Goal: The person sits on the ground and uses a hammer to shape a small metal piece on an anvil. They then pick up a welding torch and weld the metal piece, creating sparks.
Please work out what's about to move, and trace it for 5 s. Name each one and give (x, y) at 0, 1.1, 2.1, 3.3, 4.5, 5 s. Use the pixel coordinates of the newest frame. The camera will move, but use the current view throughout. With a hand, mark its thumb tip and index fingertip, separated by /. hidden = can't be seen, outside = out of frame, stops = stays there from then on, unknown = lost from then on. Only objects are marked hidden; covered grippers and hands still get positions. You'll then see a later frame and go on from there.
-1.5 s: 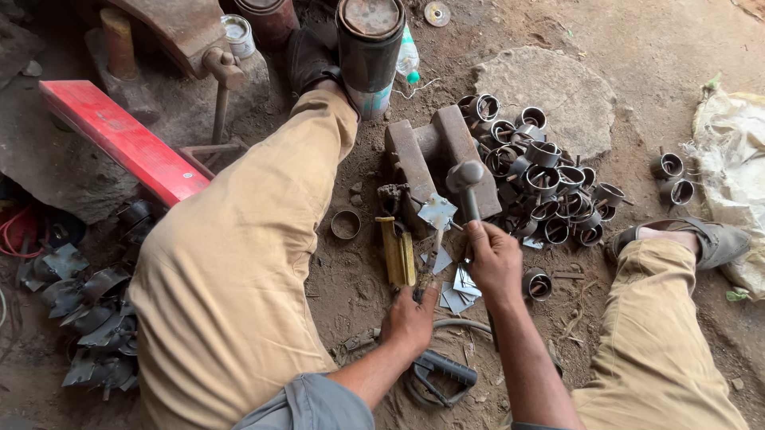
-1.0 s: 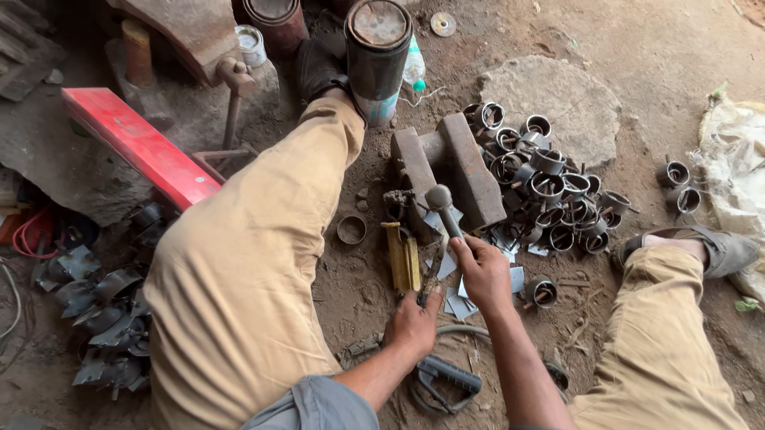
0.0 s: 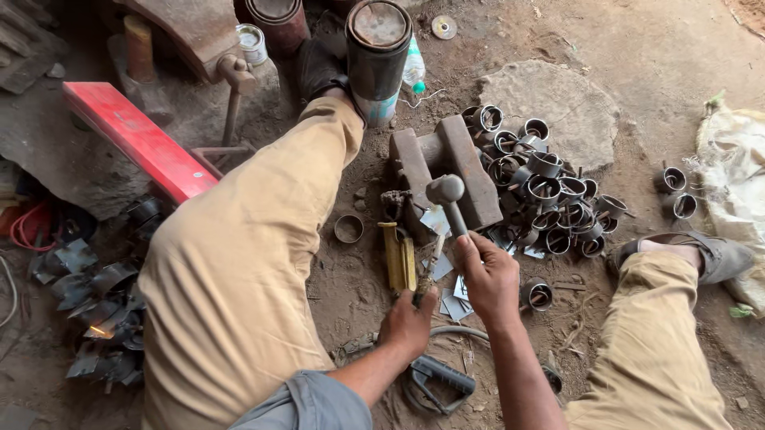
ball-peen hammer: (458, 225) (438, 243) (463, 248) (455, 252) (468, 256) (451, 263)
black-handled pliers: (428, 270) (422, 273) (427, 284) (406, 264) stops
left hand: (432, 293)/(413, 299) (427, 287)/(414, 296) (430, 317)/(422, 297) (398, 293)/(399, 275) (404, 297)/(402, 284) (402, 297)/(406, 285)
right hand: (463, 240)/(458, 246) (443, 253)/(449, 245) (464, 256)/(473, 247) (455, 275)/(461, 267) (457, 261)/(471, 249) (453, 278)/(460, 260)

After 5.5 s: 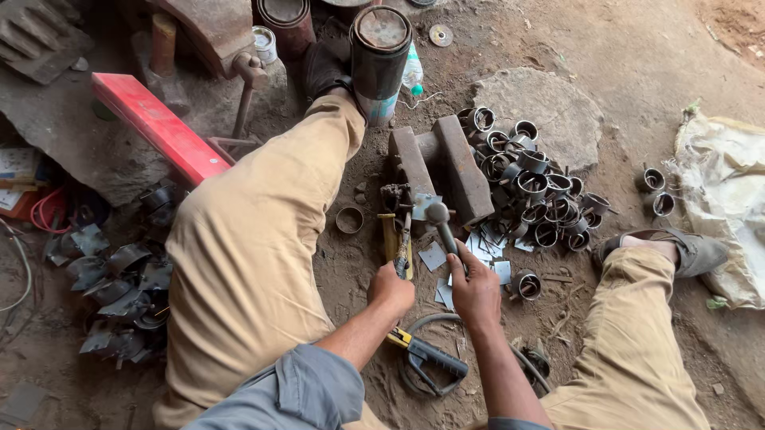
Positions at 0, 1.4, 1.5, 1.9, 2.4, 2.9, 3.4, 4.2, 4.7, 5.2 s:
ball-peen hammer: (449, 242) (485, 240) (498, 251) (476, 314) (455, 329) (451, 324) (461, 339) stops
black-handled pliers: (403, 251) (408, 254) (405, 255) (390, 253) (412, 255) (421, 261) (456, 265) (467, 256) (464, 253) (459, 257)
left hand: (402, 284)/(405, 272) (410, 281)/(413, 270) (413, 282)/(415, 277) (400, 287)/(402, 270) (420, 290)/(421, 273) (433, 292)/(435, 280) (455, 298)/(456, 285) (463, 291)/(468, 283) (460, 286)/(463, 276) (453, 287)/(458, 285)
right hand: (454, 259)/(459, 245) (479, 258)/(483, 255) (487, 264)/(494, 253) (468, 324)/(483, 300) (448, 345)/(453, 311) (438, 332)/(450, 311) (470, 273)/(449, 294) (501, 268)/(504, 273) (462, 281)/(464, 276) (457, 278)/(463, 273)

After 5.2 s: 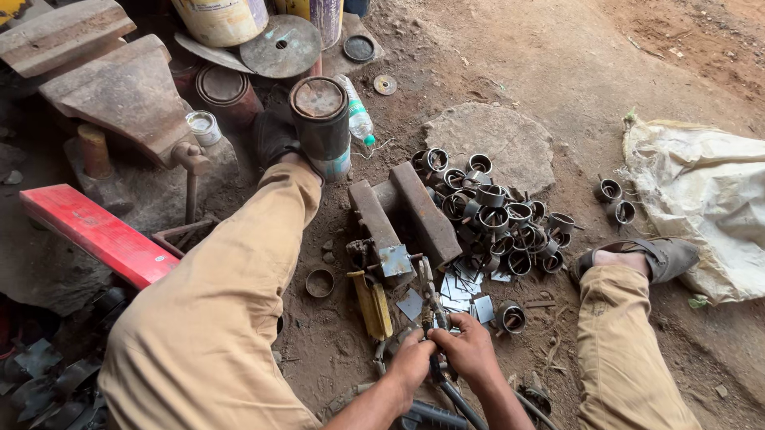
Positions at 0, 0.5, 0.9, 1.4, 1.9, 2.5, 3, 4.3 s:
black-handled pliers: (434, 308) (428, 302) (428, 300) (444, 305) (436, 322) (397, 317) outside (443, 341)
metal ring with welded square plate: (394, 263) (394, 263) (394, 263) (458, 243) (463, 280) (434, 231) outside hidden
left hand: (431, 343)/(438, 338) (425, 332)/(441, 324) (437, 321)/(439, 327) (453, 332)/(451, 331) (440, 347)/(445, 345) (403, 337)/(411, 345) outside (444, 399)/(443, 390)
right hand: (434, 332)/(441, 323) (422, 320)/(436, 319) (433, 308)/(430, 325) (450, 317)/(444, 332) (436, 335)/(432, 342) (502, 311)/(475, 316) (476, 312)/(464, 310) (477, 360)/(449, 315)

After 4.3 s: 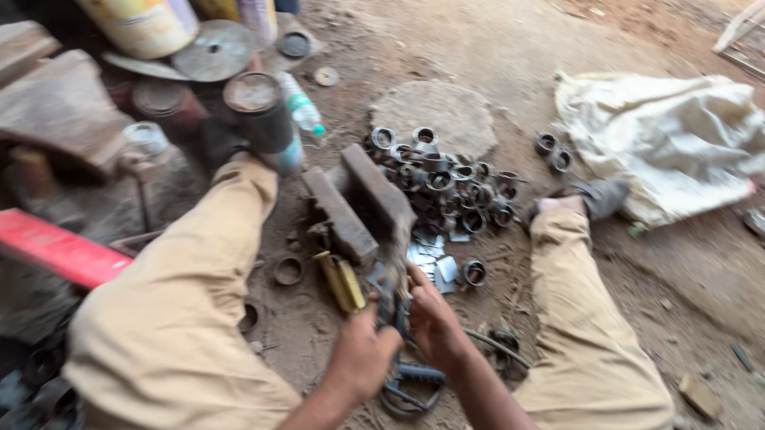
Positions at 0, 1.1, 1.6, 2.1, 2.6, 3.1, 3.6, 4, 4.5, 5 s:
black-handled pliers: (392, 287) (438, 304) (450, 307) (455, 295) (467, 295) (449, 287) (401, 274) (376, 274) (370, 269) (402, 269)
metal ring with pin: (475, 272) (475, 272) (475, 272) (475, 272) (475, 272) (463, 243) (385, 227) (361, 239) (357, 233) (356, 233)
left hand: (398, 336)/(400, 331) (439, 411)/(471, 374) (379, 252)/(387, 253) (382, 248)/(387, 248) (385, 254)/(389, 253) (389, 258)/(389, 252) (402, 363)/(404, 353) (406, 386)/(401, 372) (403, 385)/(403, 365) (396, 412)/(396, 395)
right hand: (418, 293)/(396, 264) (438, 297)/(428, 287) (451, 310)/(447, 303) (457, 293)/(456, 290) (463, 284)/(446, 280) (454, 290)/(454, 276) (397, 289)/(395, 266) (378, 277)/(363, 262) (380, 275)/(361, 254) (409, 286)/(390, 255)

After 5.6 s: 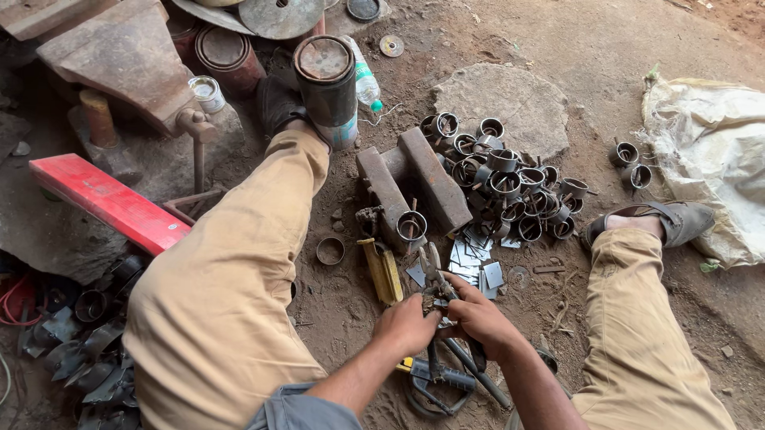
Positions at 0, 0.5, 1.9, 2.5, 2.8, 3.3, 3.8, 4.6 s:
black-handled pliers: (440, 291) (429, 271) (437, 263) (430, 279) (422, 286) (430, 278) (455, 297) (548, 299)
left hand: (435, 315)/(422, 313) (421, 285)/(419, 276) (429, 279)/(421, 267) (405, 289)/(408, 287) (414, 293)/(409, 292) (422, 288)/(417, 285) (432, 296)/(434, 292) (399, 231)/(406, 205)
right hand: (447, 310)/(437, 273) (438, 291)/(427, 261) (449, 256)/(439, 237) (443, 290)/(426, 260) (433, 300)/(419, 275) (443, 292)/(430, 266) (469, 307)/(453, 276) (533, 310)/(567, 280)

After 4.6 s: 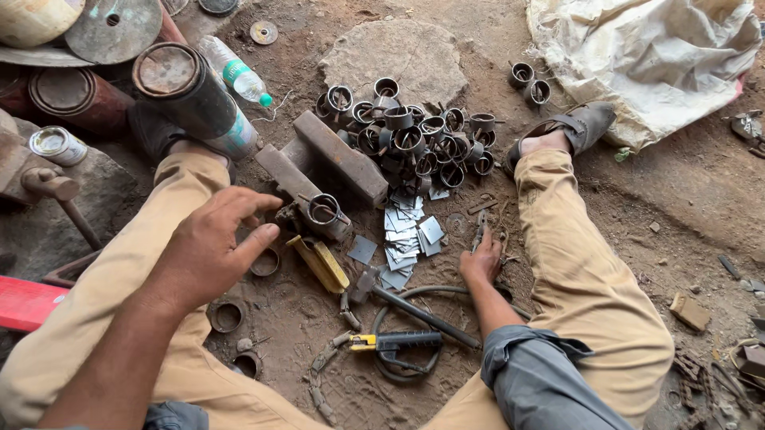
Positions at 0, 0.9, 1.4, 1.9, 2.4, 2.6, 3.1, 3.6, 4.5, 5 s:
black-handled pliers: (480, 236) (471, 222) stops
small square metal plate: (432, 229) (429, 228) (430, 219) (317, 203) (297, 206) (292, 207) (285, 208) (317, 209) stops
left hand: (274, 230)/(277, 200) (272, 230)/(271, 200) (270, 225)/(270, 196) (230, 230)/(221, 200) (237, 241)/(227, 205) (238, 241)/(229, 204) (286, 235)/(277, 210) (330, 227)/(288, 201) (332, 225)/(301, 208) (332, 222)/(303, 204)
right hand: (469, 253)/(491, 214) (441, 236)/(414, 203) (422, 230)/(425, 197) (324, 222)/(330, 187) (308, 225)/(324, 193) (304, 228)/(322, 192) (406, 240)/(413, 202) (413, 268)/(414, 243) (401, 271)/(401, 248) (397, 273)/(397, 252)

